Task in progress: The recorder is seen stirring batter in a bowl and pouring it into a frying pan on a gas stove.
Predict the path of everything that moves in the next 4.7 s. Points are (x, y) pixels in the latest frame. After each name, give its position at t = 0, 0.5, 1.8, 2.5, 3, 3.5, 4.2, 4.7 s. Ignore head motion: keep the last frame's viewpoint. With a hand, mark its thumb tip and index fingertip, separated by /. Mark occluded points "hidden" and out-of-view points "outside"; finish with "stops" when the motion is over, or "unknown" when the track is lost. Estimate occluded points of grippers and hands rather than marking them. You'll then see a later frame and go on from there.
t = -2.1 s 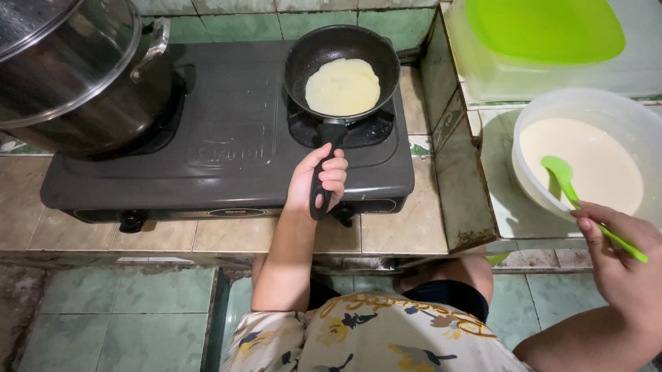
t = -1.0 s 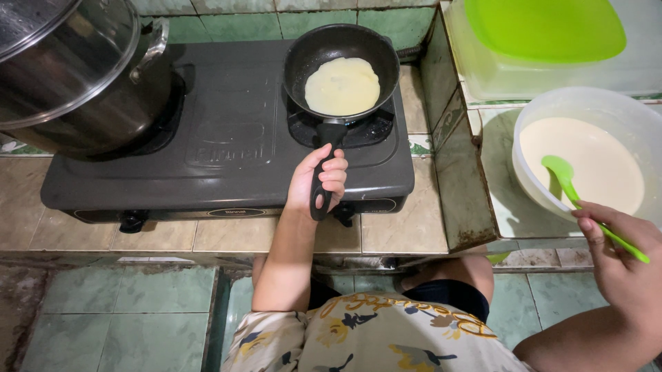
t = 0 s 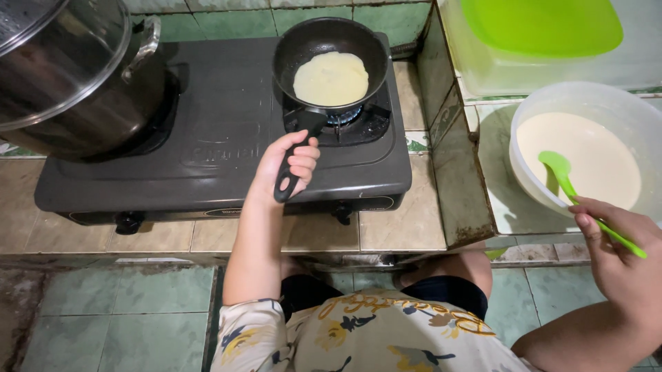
green plastic ladle: (576, 200) (579, 199) (579, 199) (591, 191) (606, 156) (627, 164) (603, 172) (622, 174)
left hand: (303, 133)/(308, 141) (309, 137)/(311, 144) (322, 153)/(320, 163) stops
right hand: (580, 211)/(579, 203) (580, 210)/(579, 198) (580, 211)/(580, 199) (613, 209)/(601, 201) (644, 171)/(625, 174) (655, 180)/(637, 180) (632, 190)/(617, 188) (650, 196)/(630, 195)

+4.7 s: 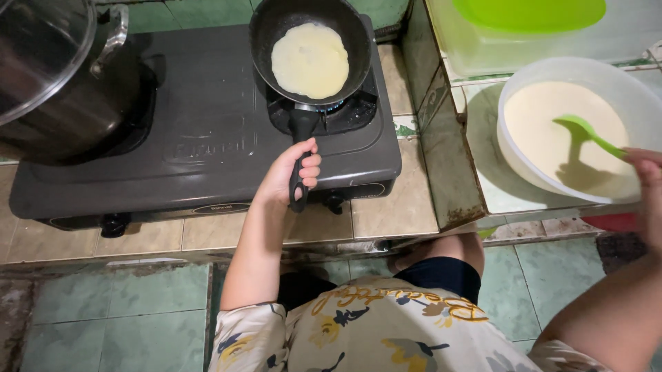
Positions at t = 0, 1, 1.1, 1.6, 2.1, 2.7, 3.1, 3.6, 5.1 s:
green plastic ladle: (609, 148) (611, 159) (606, 161) (606, 162) (602, 165) (615, 161) (611, 166) (602, 168) (606, 169)
right hand: (637, 168)/(617, 168) (646, 176)/(626, 174) (629, 176)/(618, 175) (637, 184)/(619, 182) (640, 187)/(617, 189) (650, 182)/(625, 181) (650, 187)/(626, 187) (645, 189)/(622, 187) (643, 183)/(621, 181)

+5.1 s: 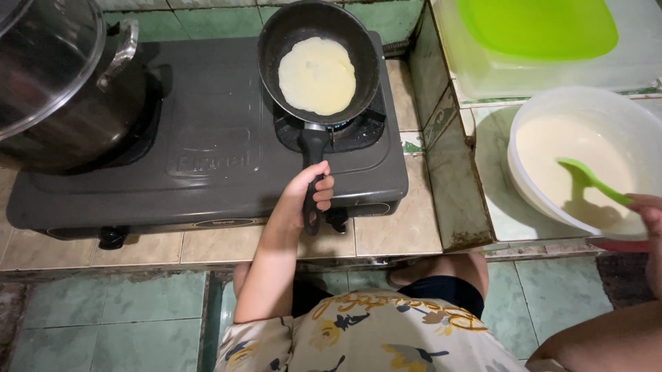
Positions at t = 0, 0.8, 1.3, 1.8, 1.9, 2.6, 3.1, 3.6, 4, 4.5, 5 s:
black frying pan: (318, 66) (319, 65) (318, 67) (319, 68) (318, 68) (321, 68) (319, 68) (319, 66) (319, 66) (319, 66) (343, 26)
green plastic ladle: (611, 192) (611, 188) (600, 189) (603, 189) (609, 185) (598, 186) (602, 188) (606, 187) (606, 190) (601, 188) (605, 195)
thin pale yellow crepe: (317, 75) (317, 74) (316, 75) (319, 73) (318, 73) (321, 74) (319, 73) (318, 73) (319, 73) (318, 74) (361, 40)
left hand: (323, 164)/(322, 173) (325, 165)/(324, 174) (325, 168)/(324, 178) (325, 169)/(324, 178) (325, 169)/(324, 177) (326, 168)/(326, 178) (327, 167)/(326, 177) (327, 167)/(326, 176) (327, 166)/(327, 176) (327, 164)/(324, 174) (338, 130)/(325, 143)
right hand: (648, 208)/(625, 205) (646, 206)/(623, 198) (637, 208)/(614, 204) (645, 215)/(621, 215) (645, 211)/(620, 208) (622, 204)/(606, 203) (628, 205)/(613, 206) (634, 204)/(616, 203) (635, 206)/(613, 198) (616, 203)/(606, 196) (602, 206)/(606, 204)

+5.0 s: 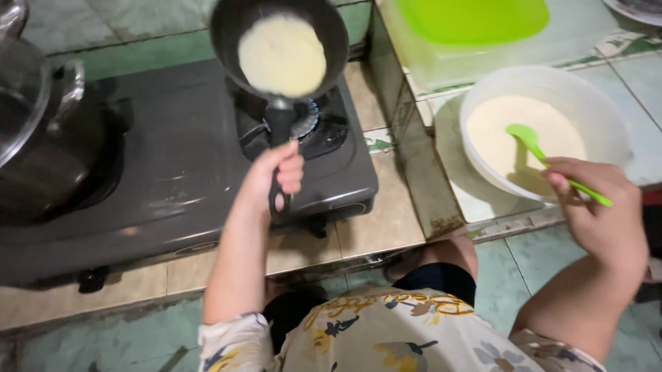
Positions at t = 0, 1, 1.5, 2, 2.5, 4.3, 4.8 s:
black frying pan: (279, 43) outside outside (361, 10) (359, 18) (364, 109) (347, 129)
green plastic ladle: (548, 163) (552, 168) (634, 135) (641, 120) (649, 121) hidden (428, 102)
thin pale yellow crepe: (281, 56) (485, 24) stops
left hand: (293, 142)/(284, 156) (416, 41)/(414, 29) (387, 55)/(373, 59) (320, 151)/(320, 152) (311, 171)/(313, 167) (327, 206)/(316, 218) (326, 213)/(317, 223)
right hand: (547, 175)/(551, 172) (550, 183)/(553, 175) (656, 118)/(634, 129) outside/(652, 110) outside unknown

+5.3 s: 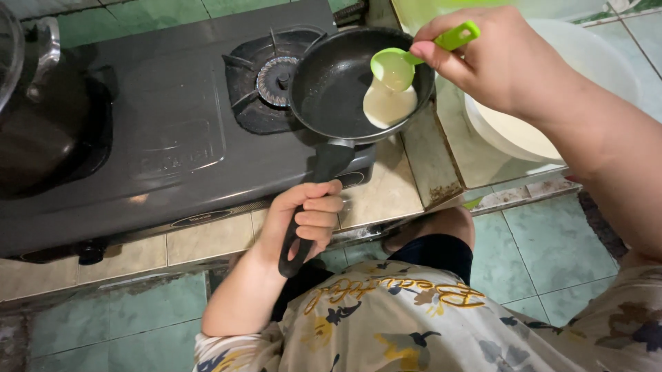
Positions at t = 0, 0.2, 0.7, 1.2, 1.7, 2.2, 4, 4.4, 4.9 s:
black frying pan: (359, 88) (359, 83) (371, 63) (368, 50) (367, 49) (360, 44) (334, 58) (307, 52) (265, 50)
green plastic ladle: (422, 54) (419, 48) (425, 35) (443, 36) (442, 43) (442, 46) (438, 13) (516, 65) (573, 103)
left hand: (321, 186)/(325, 189) (322, 189)/(323, 192) (329, 197)/(331, 195) (335, 201)/(335, 196) (337, 206)/(336, 199) (329, 201)/(329, 192) (307, 170)/(289, 189) (282, 165)/(283, 168) (261, 155)/(263, 154)
right hand: (417, 54)/(423, 47) (414, 61)/(422, 50) (437, 56)/(439, 47) (455, 62)/(460, 48) (457, 65)/(461, 55) (462, 64)/(464, 54) outside unknown

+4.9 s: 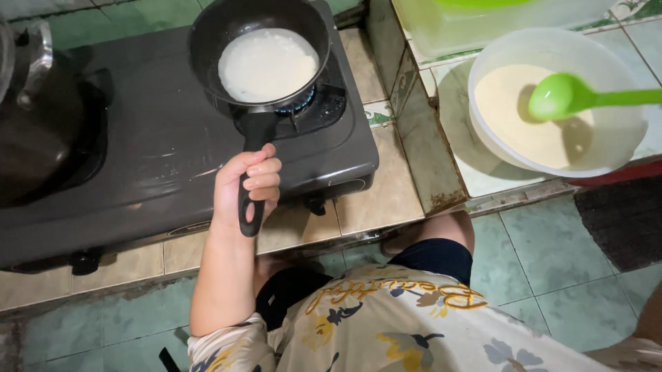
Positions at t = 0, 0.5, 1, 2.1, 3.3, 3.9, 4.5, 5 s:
black frying pan: (261, 50) (273, 67) (269, 66) (260, 61) (259, 64) (259, 69) stops
green plastic ladle: (567, 99) (600, 121) (551, 121) (583, 156) (554, 137) (567, 126) (559, 124) (572, 123)
left hand: (258, 154)/(260, 153) (274, 159)/(274, 158) (264, 166)/(273, 162) (245, 196)/(273, 183) (251, 194)/(278, 184) (258, 192)/(280, 191) (259, 188)/(279, 193) (262, 187)/(281, 192)

